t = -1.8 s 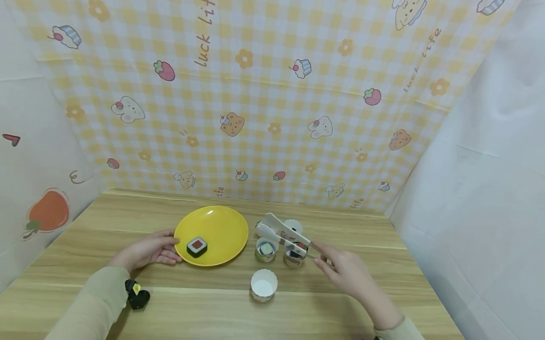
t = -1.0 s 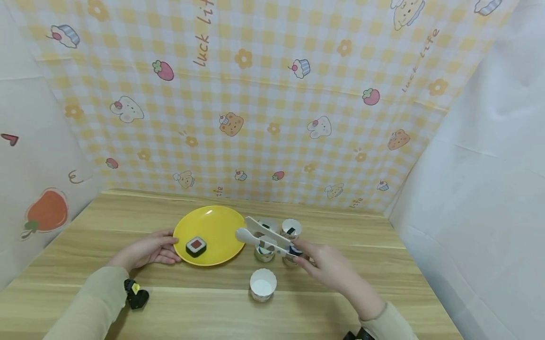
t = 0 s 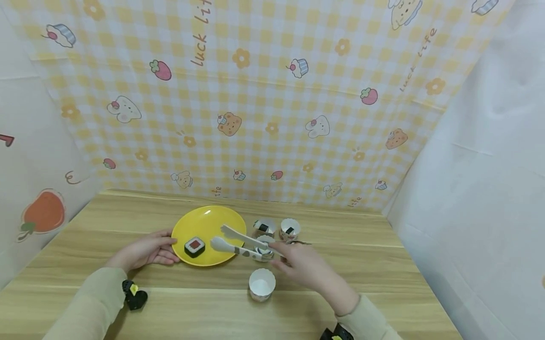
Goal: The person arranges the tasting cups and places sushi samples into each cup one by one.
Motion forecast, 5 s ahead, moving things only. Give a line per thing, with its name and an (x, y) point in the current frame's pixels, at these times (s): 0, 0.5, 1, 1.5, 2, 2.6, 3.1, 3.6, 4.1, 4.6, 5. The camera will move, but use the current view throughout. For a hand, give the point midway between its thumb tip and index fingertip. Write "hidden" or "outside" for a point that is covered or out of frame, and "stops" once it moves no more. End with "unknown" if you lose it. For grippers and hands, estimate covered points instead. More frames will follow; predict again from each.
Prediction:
white serving tongs: (248, 246) (239, 248) (233, 248) (230, 247) (225, 248) (224, 248) (223, 252) (219, 254) stops
right hand: (265, 257) (254, 258) (247, 256) (241, 255) (237, 258) (235, 260) (233, 260) (230, 264) (231, 268) (231, 266) (229, 262)

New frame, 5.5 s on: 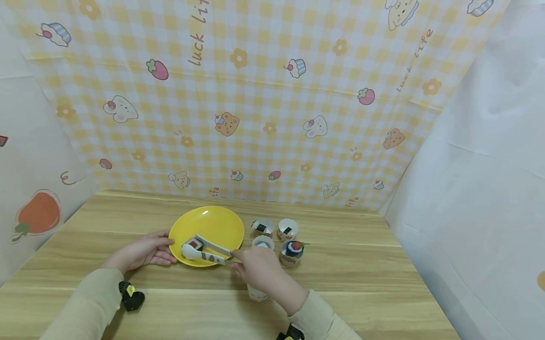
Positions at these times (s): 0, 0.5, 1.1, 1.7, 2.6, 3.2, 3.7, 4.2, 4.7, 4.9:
white serving tongs: (215, 253) (216, 252) (220, 250) (226, 248) (242, 247) (251, 249) (259, 250) (270, 254) (280, 259) (284, 263)
square sushi roll with red filling: (193, 246) (193, 245) (195, 242) (198, 238) (210, 237) (218, 238) (227, 240) (236, 246) (246, 252) (250, 256)
right hand: (227, 263) (228, 263) (231, 260) (239, 259) (257, 258) (268, 260) (280, 261) (290, 264) (302, 269) (306, 272)

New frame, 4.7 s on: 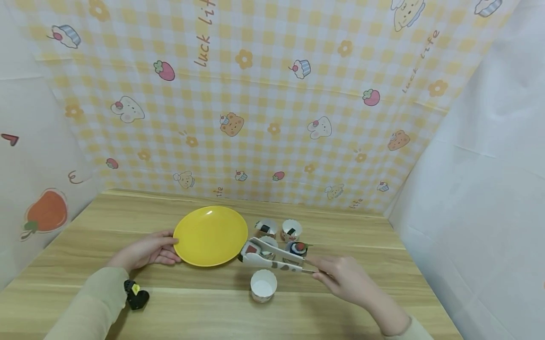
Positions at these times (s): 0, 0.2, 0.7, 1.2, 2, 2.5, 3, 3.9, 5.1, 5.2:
white serving tongs: (284, 260) (288, 263) (294, 272) (296, 278) (297, 279) (296, 279) (296, 280) (303, 271) (320, 246) (324, 243)
square sushi roll with red filling: (250, 252) (254, 256) (260, 267) (263, 273) (265, 274) (265, 275) stops
right hand: (306, 270) (310, 273) (317, 280) (320, 285) (320, 287) (320, 287) (320, 288) (324, 282) (340, 264) (342, 263)

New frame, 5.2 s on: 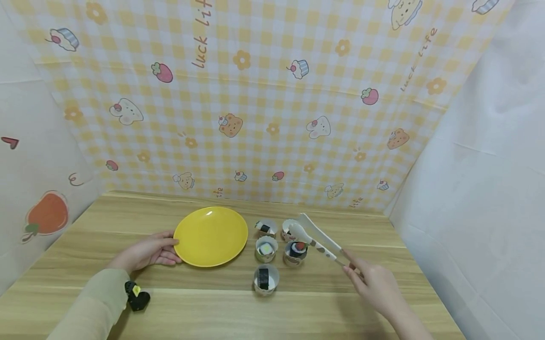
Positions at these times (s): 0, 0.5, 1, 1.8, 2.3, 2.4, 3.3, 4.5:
white serving tongs: (324, 243) (331, 235) (338, 230) (349, 226) (356, 229) (356, 229) (351, 235) (347, 240)
right hand: (342, 262) (347, 256) (353, 250) (359, 248) (364, 249) (365, 250) (359, 254) (354, 258)

